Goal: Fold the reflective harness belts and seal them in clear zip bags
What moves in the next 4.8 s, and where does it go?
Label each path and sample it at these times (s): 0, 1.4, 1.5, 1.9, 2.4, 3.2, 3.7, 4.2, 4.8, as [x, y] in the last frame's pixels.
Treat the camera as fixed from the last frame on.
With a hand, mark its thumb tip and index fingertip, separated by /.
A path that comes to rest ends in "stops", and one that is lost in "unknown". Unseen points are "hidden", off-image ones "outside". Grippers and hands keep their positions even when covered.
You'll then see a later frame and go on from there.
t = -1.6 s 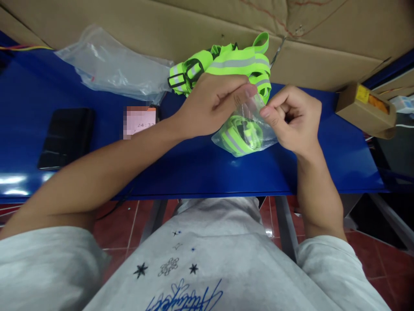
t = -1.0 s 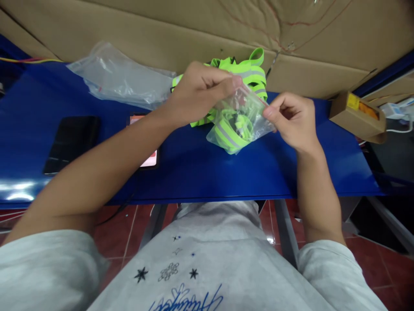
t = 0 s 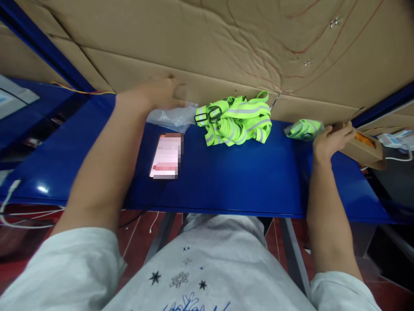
neon reflective harness belt: [236, 119] [248, 110] [249, 134] [236, 149] [241, 153] [240, 157] [244, 160] [247, 163] [251, 158]
left hand: [191, 105]/[186, 82] [248, 78]/[244, 75] [261, 106]/[255, 105] [256, 116]/[253, 117] [252, 118]/[245, 114] [249, 115]/[245, 125] [244, 152]/[257, 116] unknown
right hand: [326, 133]/[345, 122] [287, 135]/[307, 105] unknown

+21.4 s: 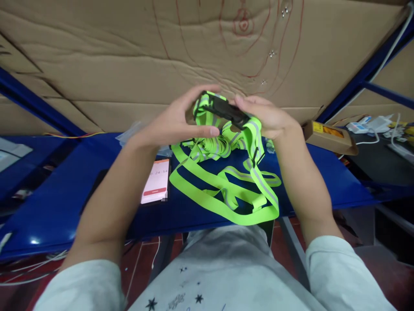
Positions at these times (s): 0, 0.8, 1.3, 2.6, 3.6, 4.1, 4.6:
neon reflective harness belt: [228, 160] [214, 150] [212, 144] [178, 124] [217, 135] [217, 134] [218, 145]
right hand: [231, 95]/[223, 118] [220, 106]/[210, 110] [219, 99]/[204, 110] [257, 154]/[254, 147] [218, 74]/[222, 82] [204, 89]/[212, 76] [229, 105]/[221, 66]

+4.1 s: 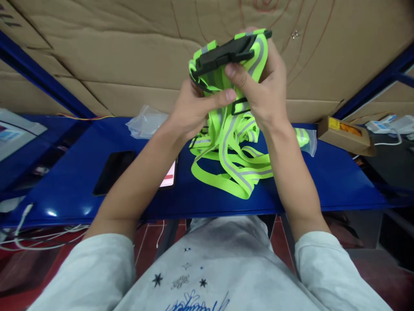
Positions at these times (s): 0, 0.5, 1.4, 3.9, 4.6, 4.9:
neon reflective harness belt: [230, 121] [229, 134] [231, 127] [187, 125] [221, 118] [220, 121]
left hand: [240, 95]/[229, 67] [241, 108]/[235, 87] [236, 120]/[238, 109] unknown
right hand: [221, 67]/[230, 53] [249, 87]/[244, 39] [232, 89]/[243, 76] [198, 99]/[177, 96] [223, 90]/[221, 85] [227, 83]/[211, 66]

